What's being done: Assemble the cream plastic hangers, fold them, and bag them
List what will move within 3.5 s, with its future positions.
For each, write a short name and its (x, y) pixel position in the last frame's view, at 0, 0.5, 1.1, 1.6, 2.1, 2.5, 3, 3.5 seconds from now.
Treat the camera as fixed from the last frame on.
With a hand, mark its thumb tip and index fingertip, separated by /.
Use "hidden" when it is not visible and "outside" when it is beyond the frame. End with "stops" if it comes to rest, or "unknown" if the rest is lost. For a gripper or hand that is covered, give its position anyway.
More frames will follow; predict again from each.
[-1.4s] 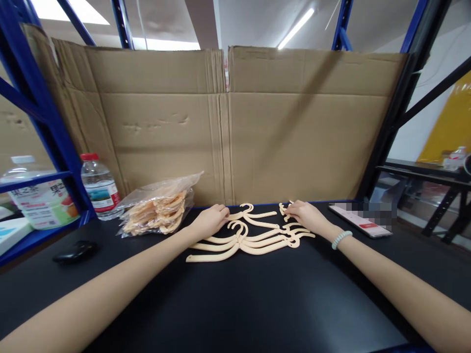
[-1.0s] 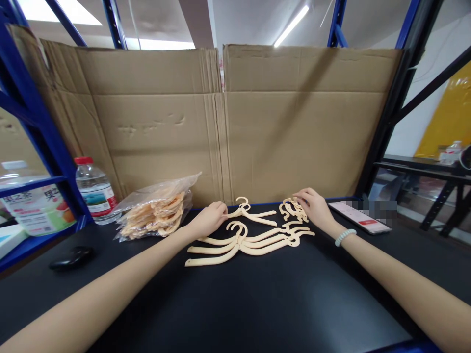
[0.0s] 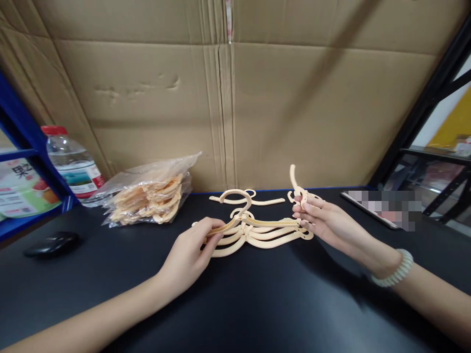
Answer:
cream plastic hanger: (243, 215) (244, 218) (246, 223) (241, 211) (228, 209) (244, 248) (246, 241) (247, 234)
cream hanger extension piece: (297, 186) (311, 204) (305, 208) (308, 204) (302, 209) (314, 246) (312, 243) hidden
right hand: (300, 203)/(298, 200) (298, 213)/(300, 215) (295, 224)/(299, 225) (294, 221)/(299, 219) (306, 205)/(303, 206) (313, 244)/(315, 245) (297, 239)/(286, 211) (281, 245)/(277, 215)

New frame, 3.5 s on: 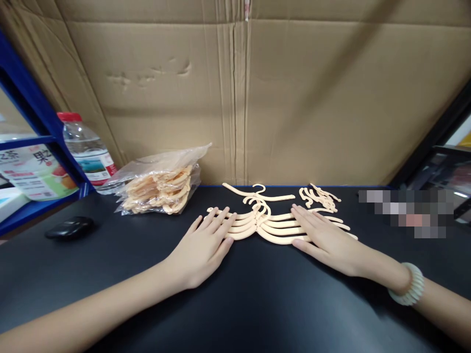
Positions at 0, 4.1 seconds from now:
cream plastic hanger: (258, 195) (256, 172)
left hand: (231, 238)/(235, 215) (243, 182)/(240, 176)
right hand: (293, 243)/(288, 212) (388, 143)/(372, 134)

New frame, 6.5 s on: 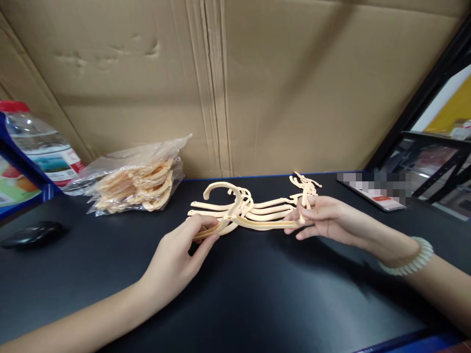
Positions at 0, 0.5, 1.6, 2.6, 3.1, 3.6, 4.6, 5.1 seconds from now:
cream plastic hanger: (243, 223) (243, 223) (243, 223) (243, 223) (243, 223) (245, 220) (242, 201) (243, 200)
cream plastic hanger: (234, 216) (235, 219) (232, 210) (242, 219) (247, 225) (243, 226) (242, 205) (242, 206)
cream hanger extension piece: (305, 201) (297, 204) (307, 194) (319, 224) (315, 220) (324, 222) hidden hidden
cream plastic hanger: (245, 215) (245, 215) (245, 215) (245, 215) (245, 215) (246, 213) (243, 197) (244, 196)
cream plastic hanger: (247, 210) (247, 210) (247, 210) (247, 210) (247, 210) (246, 208) (244, 192) (245, 192)
cream plastic hanger: (248, 205) (248, 205) (248, 205) (248, 205) (248, 205) (247, 203) (245, 189) (246, 188)
left hand: (215, 235)/(217, 227) (215, 236)/(218, 228) (215, 234)/(219, 226) (215, 241)/(221, 239) (217, 244)/(229, 237) (237, 289)/(238, 235) (236, 250)/(231, 210) (229, 244)/(237, 221)
right hand: (299, 210)/(302, 216) (291, 217)/(294, 223) (290, 213)/(297, 214) (323, 224)/(324, 221) (319, 213)/(321, 216) (280, 250)/(271, 208) (270, 219)/(265, 194) (276, 220)/(261, 208)

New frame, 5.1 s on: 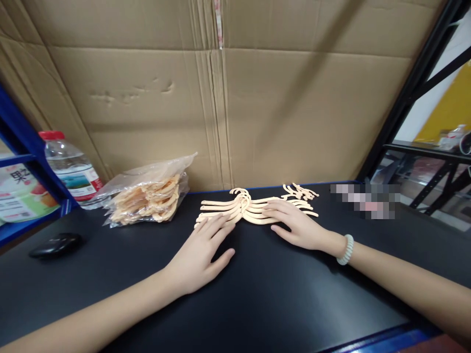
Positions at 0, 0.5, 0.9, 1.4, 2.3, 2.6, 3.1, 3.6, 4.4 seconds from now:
left hand: (232, 250)/(238, 229) (231, 254)/(247, 250) stops
right hand: (273, 228)/(260, 217) (271, 243)/(257, 242) (271, 243)/(259, 242) (272, 241)/(259, 241) (271, 241)/(259, 242) (276, 224)/(264, 224) (354, 187)/(345, 188) (316, 191)/(311, 190) (313, 188)/(309, 190)

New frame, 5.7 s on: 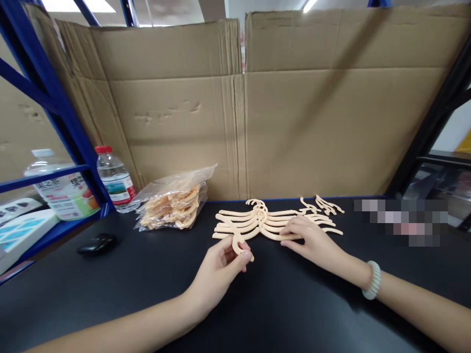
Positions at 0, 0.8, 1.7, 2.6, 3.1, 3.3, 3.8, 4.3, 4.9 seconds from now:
cream plastic hanger: (261, 229) (292, 221) (293, 228) (289, 237) (287, 224) (291, 214) (274, 234) (271, 246) (269, 248)
cream hanger extension piece: (327, 230) (343, 234) (342, 230) (350, 239) (356, 250) (356, 246) (350, 249) (342, 243) (341, 243)
cream hanger extension piece: (237, 241) (209, 226) (219, 231) (217, 231) (208, 240) (211, 234) (204, 258) (200, 263) (200, 258)
left hand: (255, 251)/(247, 257) (231, 235)/(227, 240) (233, 242)/(231, 244) (235, 244)/(226, 246) (235, 240)/(226, 245) (241, 251)/(244, 251) (255, 321)/(266, 271) (256, 319)/(262, 271) (254, 316)/(262, 264)
right hand: (283, 241)/(283, 239) (301, 233)/(293, 228) (304, 234)/(296, 232) (304, 244)/(294, 240) (304, 240)/(297, 232) (304, 232)/(298, 225) (294, 248)/(286, 246) (295, 255)/(287, 257) (293, 257)/(286, 256)

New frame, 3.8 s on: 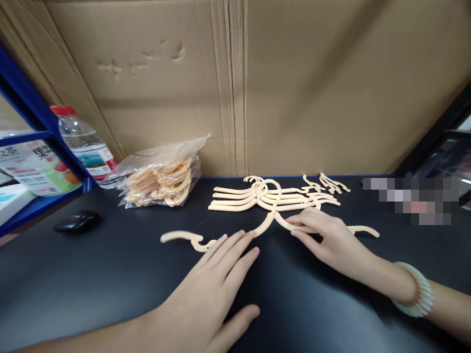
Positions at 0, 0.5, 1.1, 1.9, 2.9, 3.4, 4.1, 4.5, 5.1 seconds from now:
cream plastic hanger: (273, 215) (269, 226) stops
cream hanger extension piece: (357, 230) (348, 223) (345, 223) (340, 218) (335, 220) stops
cream hanger extension piece: (191, 240) (187, 246) (187, 240) (191, 229) stops
cream hanger extension piece: (336, 183) (336, 183) (336, 183) (336, 183) (336, 183) (337, 182) (341, 182) (352, 163) (256, 240)
left hand: (249, 305)/(263, 253) (250, 303)/(258, 253) (248, 299)/(258, 246) (246, 297)/(257, 243) (244, 293)/(276, 295) (241, 296)/(274, 294) (242, 295)/(270, 292) (243, 296)/(272, 294) (263, 256)/(260, 245)
right hand: (295, 229)/(286, 227) (294, 236)/(285, 238) (292, 237)/(285, 237) (294, 234)/(287, 234) (346, 184)/(337, 177) (345, 189)/(334, 181) (346, 186)/(343, 192) (356, 175)/(347, 173) (282, 242)/(278, 241)

